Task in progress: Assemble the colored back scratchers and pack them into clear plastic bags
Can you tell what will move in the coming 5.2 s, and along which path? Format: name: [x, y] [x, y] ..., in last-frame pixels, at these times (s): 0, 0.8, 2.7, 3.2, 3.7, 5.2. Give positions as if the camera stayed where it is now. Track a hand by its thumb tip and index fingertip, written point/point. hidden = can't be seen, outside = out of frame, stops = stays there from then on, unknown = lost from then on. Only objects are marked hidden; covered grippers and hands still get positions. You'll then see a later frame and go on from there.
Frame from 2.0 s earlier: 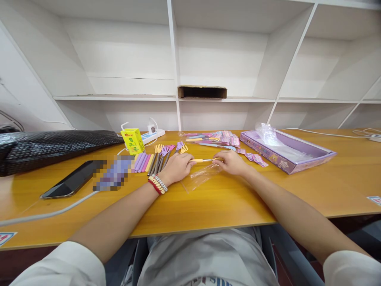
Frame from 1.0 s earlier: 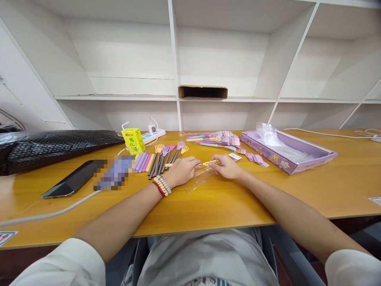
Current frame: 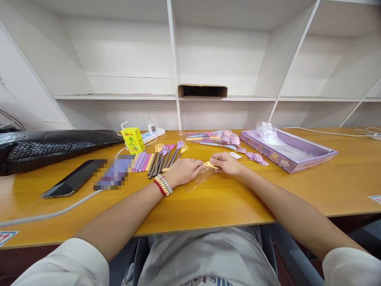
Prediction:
yellow telescopic back scratcher: [203, 165] [216, 152] [231, 142] [231, 143] [227, 145] [199, 160]
yellow handle grip: hidden hidden [163, 150] [163, 149] [161, 146] [189, 162]
left hand: [204, 168]/[202, 166] [205, 163]/[201, 162] [173, 151]/[166, 155] [169, 150]/[163, 152] [164, 147]/[165, 146] [190, 162]/[185, 163]
right hand: [210, 160]/[214, 167] [232, 137]/[232, 140] [305, 130]/[300, 135] [313, 134]/[304, 136] [311, 134]/[302, 138] [205, 160]/[207, 158]

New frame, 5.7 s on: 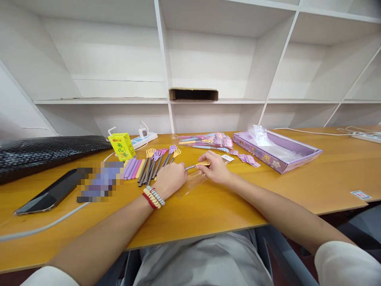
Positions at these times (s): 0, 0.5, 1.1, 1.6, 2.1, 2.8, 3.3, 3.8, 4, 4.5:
yellow telescopic back scratcher: [192, 167] [198, 152] [203, 141] [207, 145] [216, 147] [219, 145] [218, 145] [214, 146] [216, 147] [222, 144]
yellow handle grip: [184, 163] [187, 160] [195, 151] [199, 154] [203, 160] stops
left hand: [185, 170]/[180, 172] [191, 162]/[190, 164] [198, 155]/[196, 153] [197, 163]/[198, 159] [213, 169]/[207, 160] [215, 166]/[207, 170] [215, 168]/[207, 164] [213, 169]/[207, 159] [212, 168]/[206, 160] [214, 167]/[203, 167]
right hand: [197, 166]/[199, 164] [202, 151]/[204, 149] [198, 141]/[197, 144] [200, 141]/[205, 141] [202, 143]/[214, 146] [205, 140]/[219, 143] [209, 140]/[218, 143] [200, 145]/[213, 149] [201, 145]/[215, 150] [209, 142]/[222, 147]

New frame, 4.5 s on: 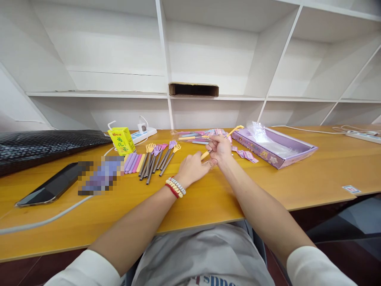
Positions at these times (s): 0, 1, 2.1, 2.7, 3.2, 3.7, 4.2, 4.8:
yellow telescopic back scratcher: [223, 140] [235, 139] [216, 142] [211, 136] [193, 137] stops
yellow handle grip: [205, 155] hidden hidden hidden [192, 146] [191, 151] [191, 155] hidden
left hand: [214, 162]/[203, 162] [203, 154]/[192, 166] [196, 154]/[192, 157] [194, 153]/[194, 156] [191, 149]/[194, 144] [193, 156]/[194, 158] [193, 154]/[190, 158] [141, 152]/[134, 150]
right hand: [209, 137]/[222, 143] [247, 125]/[243, 137] [243, 131]/[222, 143] [203, 138]/[201, 145] [194, 147]/[198, 156] [192, 150]/[198, 159] [195, 149]/[201, 157] [194, 150]/[201, 157]

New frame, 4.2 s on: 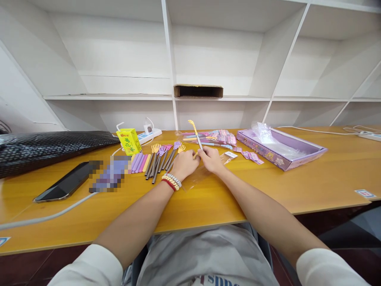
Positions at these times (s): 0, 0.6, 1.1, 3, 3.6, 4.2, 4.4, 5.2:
yellow telescopic back scratcher: [198, 138] [196, 139] [194, 142] [191, 144] [190, 145] stops
yellow handle grip: [195, 156] hidden hidden [140, 163] stops
left hand: [197, 155]/[194, 159] [147, 152]/[140, 151] [146, 153]/[135, 153] unknown
right hand: [199, 150]/[205, 158] [198, 151]/[205, 158] [196, 152]/[203, 160] [195, 154]/[204, 161] [194, 155]/[203, 162] stops

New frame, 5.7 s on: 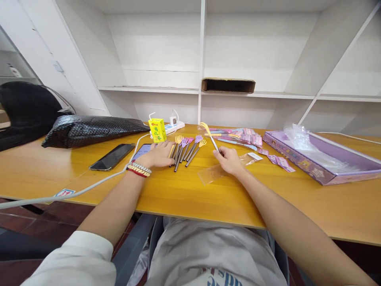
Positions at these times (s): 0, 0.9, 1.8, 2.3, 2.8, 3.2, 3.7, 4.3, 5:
yellow telescopic back scratcher: [213, 141] [225, 138] [194, 140] [195, 143] [194, 148] stops
clear plastic bag with pink header label: [220, 171] [220, 171] [220, 171] [220, 171] [220, 171] [229, 167] [235, 203] [229, 208] [199, 190]
left hand: [174, 160]/[177, 145] [220, 157]/[217, 155] [193, 149]/[191, 147] [196, 150]/[193, 148] [221, 169]/[220, 162] [225, 179]/[227, 169] [218, 167]/[219, 161] [221, 169]/[221, 163] [221, 159]/[223, 159]
right hand: [214, 151]/[221, 158] [217, 145]/[217, 154] [213, 153]/[220, 162] [212, 155]/[216, 163] [224, 145]/[221, 148] [241, 156]/[245, 157] [222, 165]/[220, 161] [223, 170]/[220, 159] [230, 162]/[220, 157]

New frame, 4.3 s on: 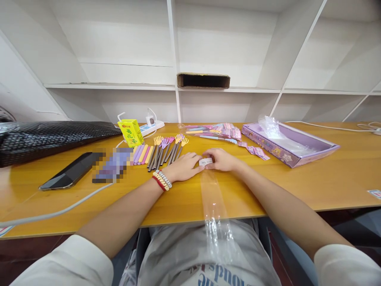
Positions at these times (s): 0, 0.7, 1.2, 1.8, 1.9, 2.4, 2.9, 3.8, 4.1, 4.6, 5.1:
clear plastic bag with pink header label: [214, 205] [182, 193] [185, 186] [198, 173] [198, 169] [205, 164] [223, 211] [198, 216] [179, 218] [186, 218] [186, 218]
left hand: [204, 167]/[204, 162] [203, 158]/[205, 157] [206, 165]/[206, 160] [201, 161]/[202, 162] [198, 153]/[199, 158] [205, 179]/[201, 174] [207, 163]/[202, 170] [205, 160]/[201, 166] stops
right hand: [206, 168]/[203, 157] [212, 160]/[202, 156] [210, 147]/[210, 142] [220, 136]/[227, 137] [225, 133]/[231, 135] [226, 130]/[227, 134] [203, 164]/[204, 159] [205, 156]/[206, 156] [205, 162]/[204, 162] [205, 161]/[203, 160] [209, 159]/[206, 161]

